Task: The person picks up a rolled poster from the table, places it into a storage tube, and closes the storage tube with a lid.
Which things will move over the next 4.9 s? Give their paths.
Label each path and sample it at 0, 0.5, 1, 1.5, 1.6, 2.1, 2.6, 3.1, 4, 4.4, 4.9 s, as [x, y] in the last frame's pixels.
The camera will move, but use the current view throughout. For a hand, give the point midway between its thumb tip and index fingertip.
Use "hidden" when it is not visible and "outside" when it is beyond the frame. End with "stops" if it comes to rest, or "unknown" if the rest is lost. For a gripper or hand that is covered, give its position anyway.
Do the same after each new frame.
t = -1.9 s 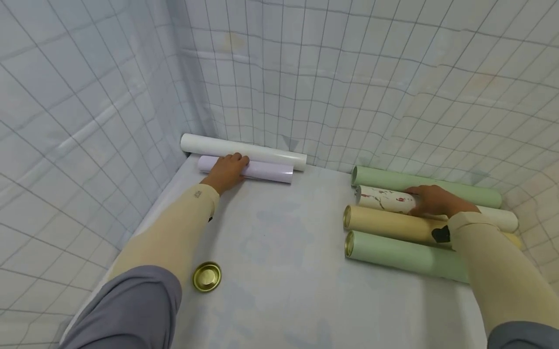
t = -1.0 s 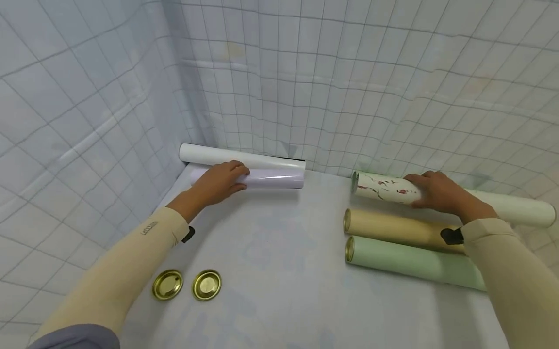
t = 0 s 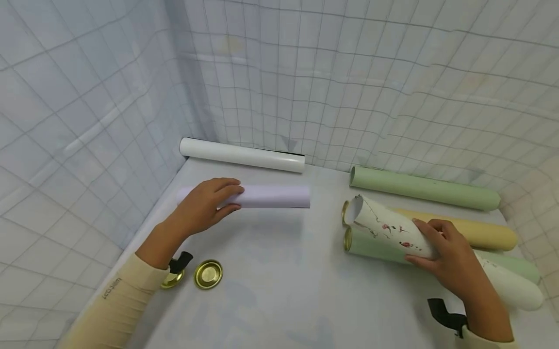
lavender rolled poster: [244, 196] [245, 202] [254, 211] [263, 214] [264, 214] [277, 218] [284, 225] [305, 230] [299, 233] [302, 238] [303, 238]
white floral storage tube: [450, 256] [430, 252] [424, 257] [425, 259] [425, 259] [422, 261] [416, 260] [410, 259] [407, 259] [401, 257] [401, 258]
left hand: [231, 201] [233, 207] [240, 215] [251, 220] [253, 221] [268, 224] [275, 230] [300, 237] [260, 231] [285, 241] [286, 238]
right hand: [398, 239] [388, 243] [385, 252] [384, 254] [384, 255] [381, 257] [377, 257] [369, 257] [366, 257] [362, 256] [362, 257]

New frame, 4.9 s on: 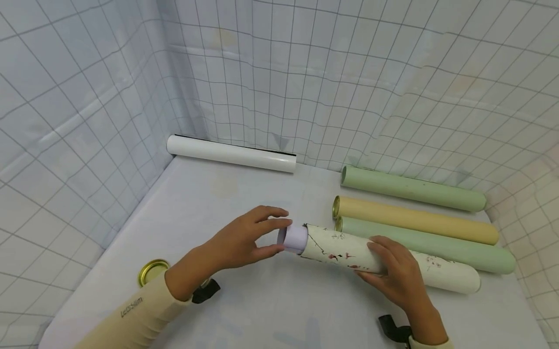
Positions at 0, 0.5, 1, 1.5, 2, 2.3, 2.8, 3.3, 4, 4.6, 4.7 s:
gold metal lid: [197, 276] [197, 276] [197, 276] [197, 276] [197, 274] [201, 270] [248, 240] [289, 239] [295, 243] [299, 238] [299, 238]
left hand: [278, 238] [289, 244] [272, 242] [211, 262] [201, 279] [203, 274] [247, 242] [286, 241] [294, 243] [299, 239] [300, 239]

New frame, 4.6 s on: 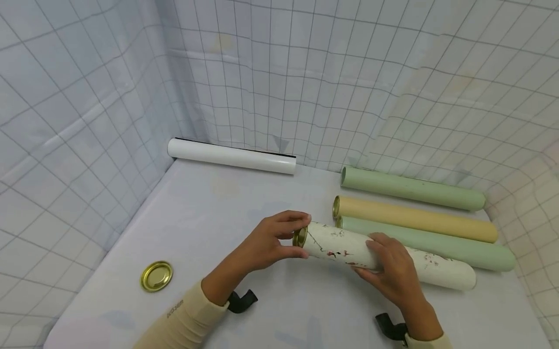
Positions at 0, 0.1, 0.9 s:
gold metal lid: [300, 238] [300, 238] [309, 246]

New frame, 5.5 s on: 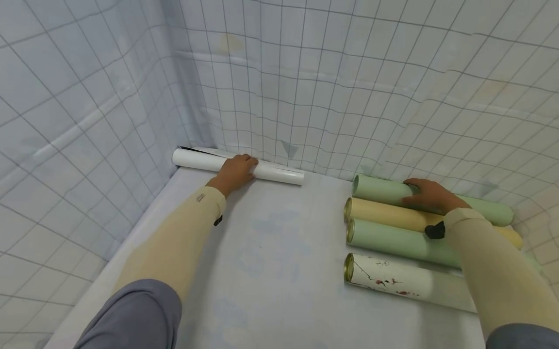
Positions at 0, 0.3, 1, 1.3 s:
white rolled poster: [238, 167] [237, 168] [232, 178] [234, 184]
light green storage tube: [433, 201] [431, 200] [444, 192] [463, 200]
left hand: [247, 170] [248, 172] [244, 183] [247, 190]

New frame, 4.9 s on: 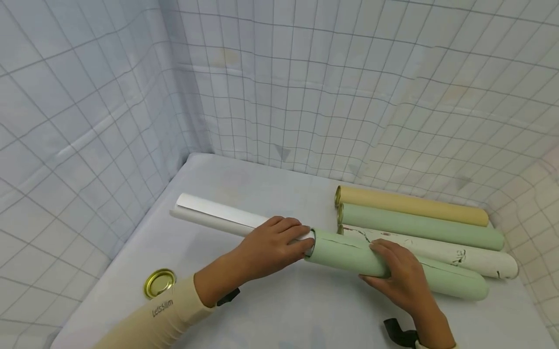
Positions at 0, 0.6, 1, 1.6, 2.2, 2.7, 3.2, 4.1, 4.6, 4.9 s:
white rolled poster: [275, 233] [280, 233] [281, 228] [290, 237] [300, 242] [298, 240] [308, 247] hidden hidden hidden
light green storage tube: [399, 266] [400, 263] [399, 262] [398, 263] [399, 263] [397, 263] [398, 262] [421, 246] stops
left hand: [297, 247] [223, 224] [212, 213] [270, 239] [295, 248] [278, 243] [299, 254] [226, 244] [217, 249] [203, 257]
right hand: [357, 261] [357, 259] [358, 258] [356, 260] [356, 260] [355, 260] [358, 260] [404, 243] [410, 242] [406, 241]

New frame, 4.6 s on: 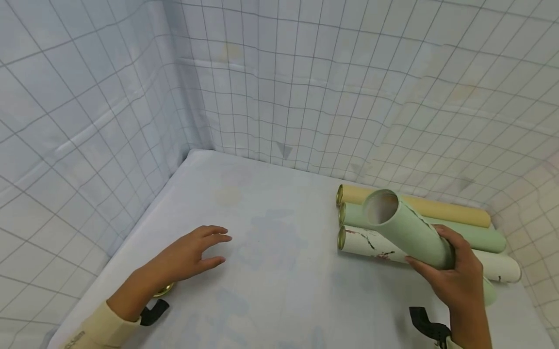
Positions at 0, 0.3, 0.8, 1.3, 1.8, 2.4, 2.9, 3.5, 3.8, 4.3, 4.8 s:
light green storage tube: [431, 246] [427, 246] [425, 244] [422, 244] [420, 243] [418, 247] [414, 250] [413, 252] [414, 252] [412, 255] [406, 257]
gold metal lid: [162, 288] [162, 288] [159, 279] [159, 281] [190, 260] [297, 224] [328, 212] [330, 219] [335, 220] [333, 224] [324, 227]
left hand: [219, 249] [204, 256] [168, 276] [166, 286] [193, 267] [290, 226] [321, 212] [326, 220] [331, 223] [328, 227] [322, 232]
right hand: [416, 244] [411, 242] [409, 239] [405, 239] [402, 239] [391, 240] [388, 243] [382, 246] [381, 246] [379, 249] [371, 251]

